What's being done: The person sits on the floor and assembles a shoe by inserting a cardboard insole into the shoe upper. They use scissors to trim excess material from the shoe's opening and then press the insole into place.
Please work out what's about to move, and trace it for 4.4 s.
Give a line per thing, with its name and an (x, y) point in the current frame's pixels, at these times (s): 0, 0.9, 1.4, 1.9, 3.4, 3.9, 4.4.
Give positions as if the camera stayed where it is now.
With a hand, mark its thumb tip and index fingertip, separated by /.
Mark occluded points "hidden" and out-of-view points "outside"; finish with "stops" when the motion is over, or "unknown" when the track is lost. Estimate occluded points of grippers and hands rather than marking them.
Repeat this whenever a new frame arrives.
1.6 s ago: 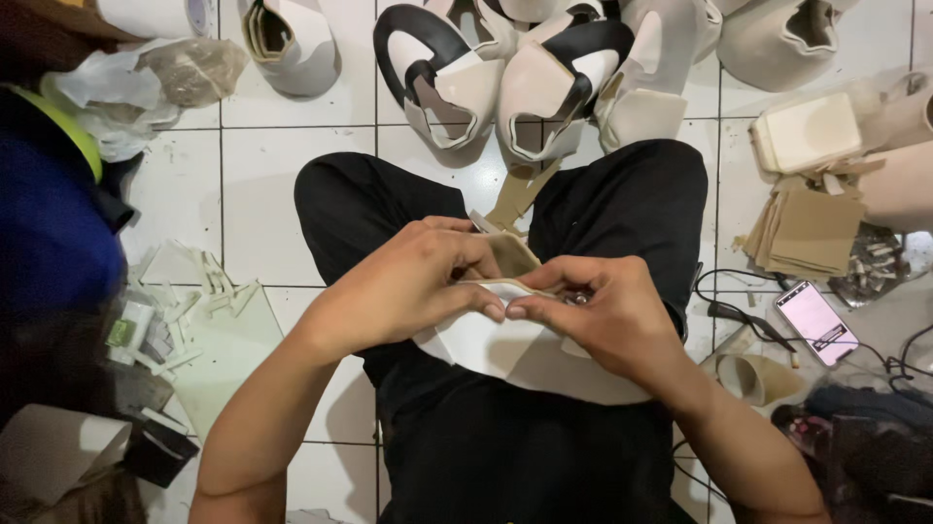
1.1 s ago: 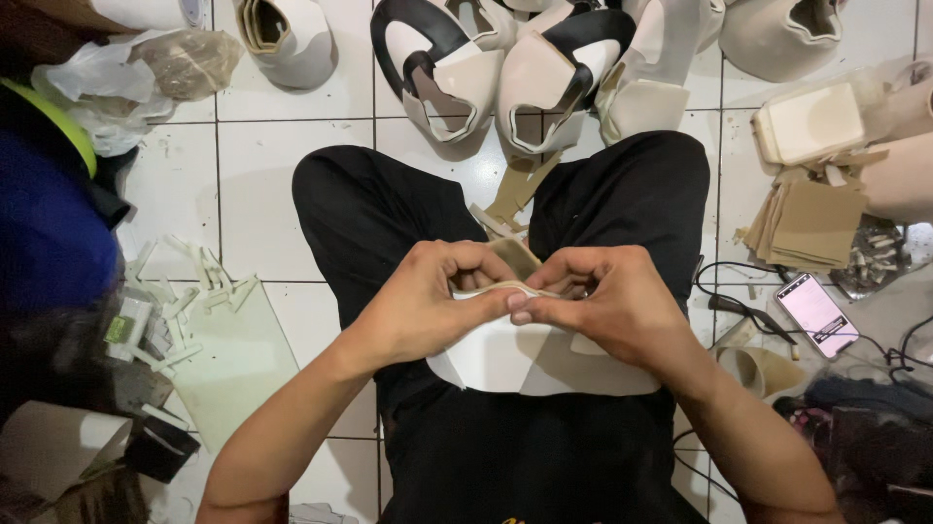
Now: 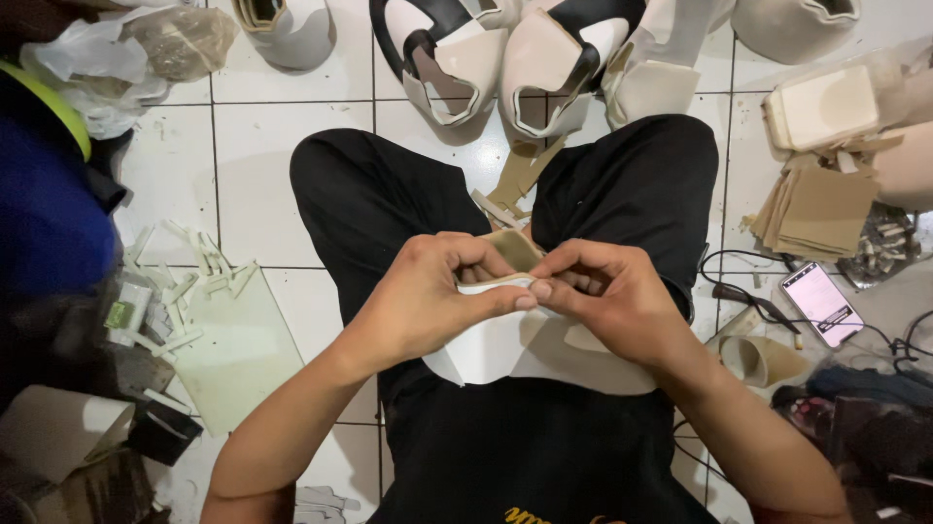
white and grey shoe upper: (528, 332) (529, 339) (528, 335) (522, 328) (519, 314) (494, 314) (508, 308)
left hand: (532, 314)/(521, 294) (528, 329)/(519, 316) (537, 327)/(534, 314) (537, 329)/(512, 317) (507, 332)/(488, 301) (509, 327)/(488, 308) (506, 311)/(498, 296)
right hand: (534, 301)/(531, 284) (538, 313)/(537, 311) (539, 309)/(538, 305) (539, 295)/(533, 304) (544, 329)/(537, 312) (523, 313)/(529, 297) (522, 277)/(537, 279)

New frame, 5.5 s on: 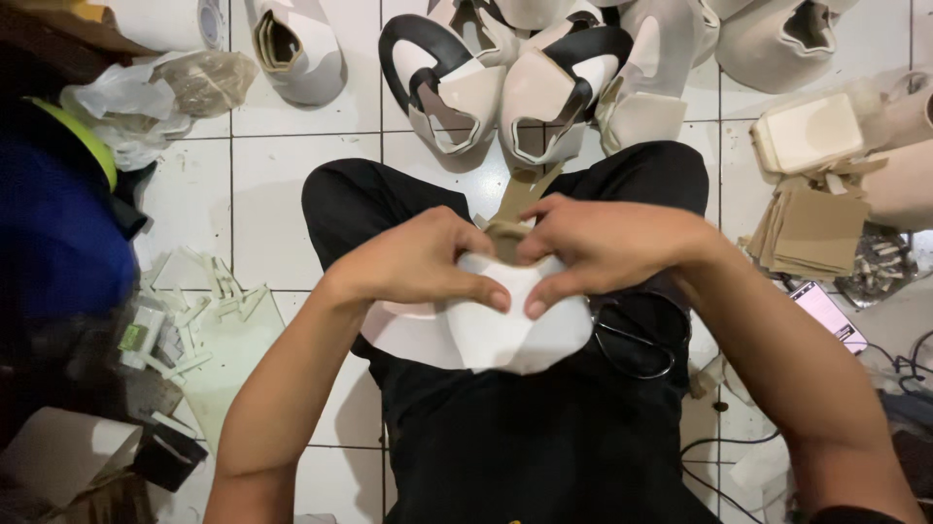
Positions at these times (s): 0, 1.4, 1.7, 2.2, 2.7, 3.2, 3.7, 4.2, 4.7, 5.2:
white and grey shoe upper: (503, 306) (496, 149) (534, 166) (555, 166) (540, 177) (524, 203) (534, 203) (518, 234) (538, 190) (497, 245)
left hand: (501, 310)/(484, 297) (467, 205)/(494, 256) (524, 226)/(482, 255) (557, 284)/(528, 277) (543, 258)/(521, 273) (553, 261)/(526, 272) (539, 243)/(512, 257) (508, 195)/(494, 221) (450, 182)/(501, 174) (498, 204)/(538, 200)
right hand: (526, 326)/(546, 303) (553, 210)/(541, 222) (557, 191)/(541, 191) (573, 179)/(558, 181) (568, 183)/(555, 170) (535, 203)/(542, 192) (569, 164)/(564, 147) (528, 205)/(532, 188) (468, 238)/(462, 189) (534, 222)/(590, 126)

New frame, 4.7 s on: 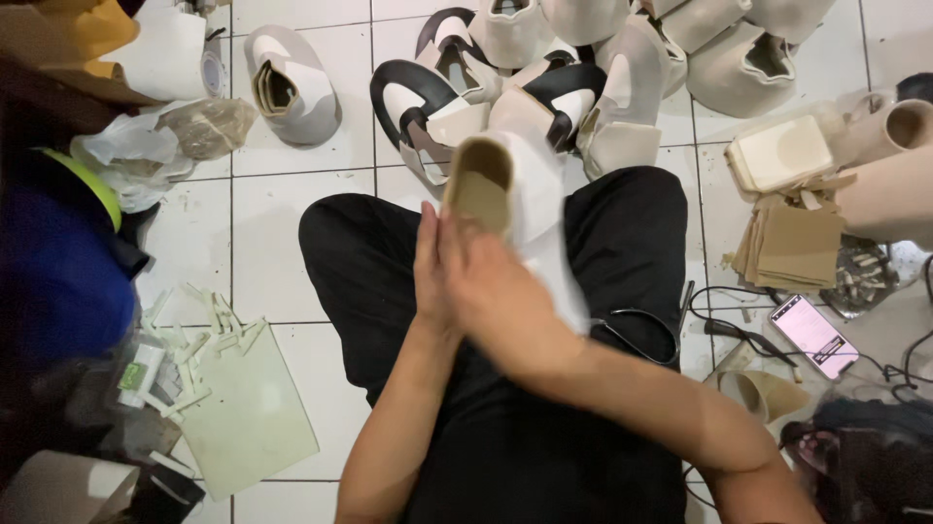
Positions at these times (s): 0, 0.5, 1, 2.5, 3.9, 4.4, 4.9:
white and grey shoe upper: (518, 218) (483, 272) (499, 256) (439, 232) (472, 231) (484, 224) (494, 229)
large black-handled scissors: (615, 329) (615, 329) (615, 329) (594, 333) (570, 332) (577, 319) (572, 309)
left hand: (436, 214)/(484, 204) (482, 233)/(521, 227) (465, 251)/(505, 251) (420, 241)/(438, 224) (445, 243)/(464, 228) (454, 239)/(473, 214) (464, 244)/(486, 221)
right hand: (453, 267)/(445, 221) (512, 249)/(561, 159) (566, 236)/(568, 183) (617, 390)/(642, 358) (640, 329)/(605, 412) (649, 301)/(592, 395) (644, 279)/(582, 380)

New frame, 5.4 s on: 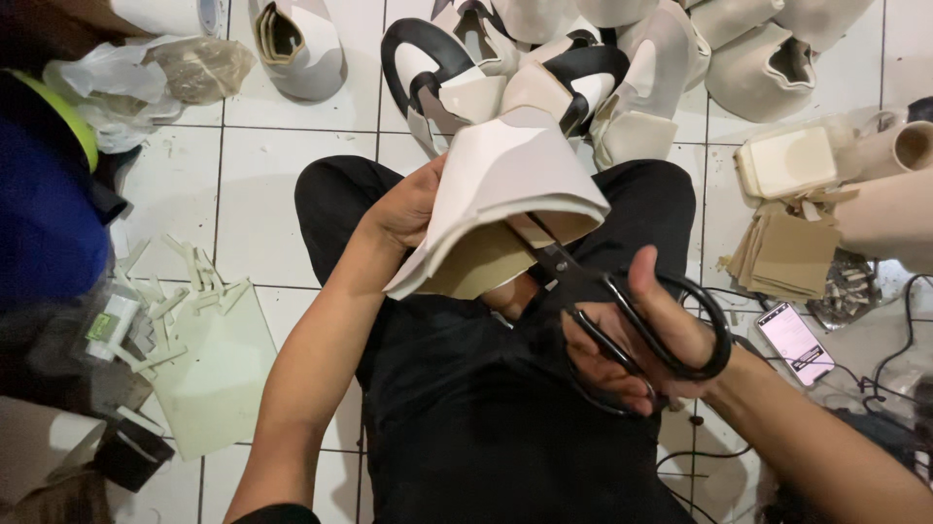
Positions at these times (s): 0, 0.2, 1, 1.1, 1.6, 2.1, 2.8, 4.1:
white and grey shoe upper: (501, 201) (510, 205) (487, 172) (472, 173) (509, 195) (449, 181) (508, 274) (523, 225)
large black-handled scissors: (589, 288) (596, 276) (593, 308) (587, 318) (574, 328) (557, 340) stops
left hand: (467, 217)/(484, 151) (468, 210)/(485, 153) (452, 190)/(473, 156) (441, 190)/(462, 159) (466, 211)/(473, 180) (436, 200)/(381, 122) (450, 234)/(504, 214) (472, 239)/(481, 216)
right hand: (663, 256)/(591, 361) (652, 233)/(572, 343) (600, 318)/(605, 365) (599, 365)/(627, 372) (496, 270)/(535, 242) (580, 238)/(522, 209) (595, 222)/(571, 213) (492, 324)/(498, 263)

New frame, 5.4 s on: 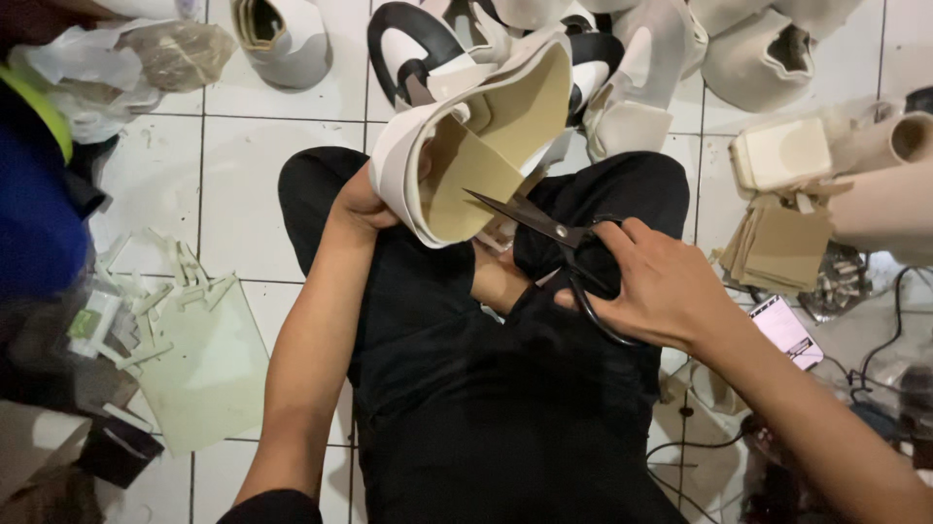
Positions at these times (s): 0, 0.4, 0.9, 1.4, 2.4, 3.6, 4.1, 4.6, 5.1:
white and grey shoe upper: (466, 146) (475, 149) (480, 151) (483, 144) (575, 226) (560, 286) (564, 301) (526, 208) (470, 139)
large black-handled scissors: (569, 242) (563, 243) (577, 238) (579, 228) (609, 296) (623, 299) (639, 298) (636, 311) (595, 292)
left hand: (430, 165)/(449, 141) (457, 181)/(471, 164) (471, 183)/(478, 176) (481, 185)/(483, 189) (532, 281)/(565, 212) (512, 306)/(555, 234) (507, 297)/(557, 252) (461, 248)/(468, 189) (447, 232)/(426, 197)
right hand: (563, 306)/(598, 250) (544, 299)/(594, 257) (554, 295)/(607, 260) (561, 294)/(619, 258) (575, 353)/(620, 236) (597, 360)/(644, 259) (623, 368)/(657, 357) (605, 374)/(631, 320) (552, 358)/(608, 293)

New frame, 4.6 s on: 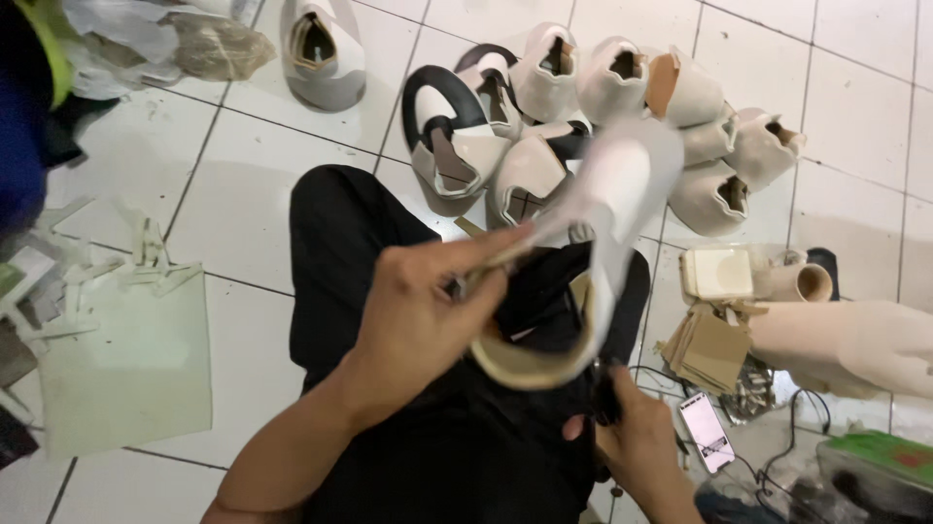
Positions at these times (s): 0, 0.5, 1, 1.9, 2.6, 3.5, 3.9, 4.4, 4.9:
white and grey shoe upper: (576, 262) (551, 197) (558, 200) (531, 213) (535, 313) (531, 290) (507, 295) (530, 296) (492, 257)
large black-handled scissors: (602, 381) (583, 353) (584, 352) (540, 398) hidden hidden hidden hidden (553, 410)
left hand: (508, 284)/(532, 236) (505, 267)/(506, 233) (505, 278)/(512, 253) (494, 263)/(482, 228) (458, 337)/(514, 329) (488, 346)/(503, 301) (458, 272)/(477, 288) (501, 343)/(505, 321) (468, 228)/(496, 209)
right hand: (568, 436)/(597, 388) (537, 407)/(596, 355) (538, 416)/(605, 359) (543, 438)/(570, 400) (568, 397)/(550, 327) (588, 370)/(564, 331) (553, 318)/(523, 279) (579, 270)/(543, 262) (547, 449)/(565, 427)

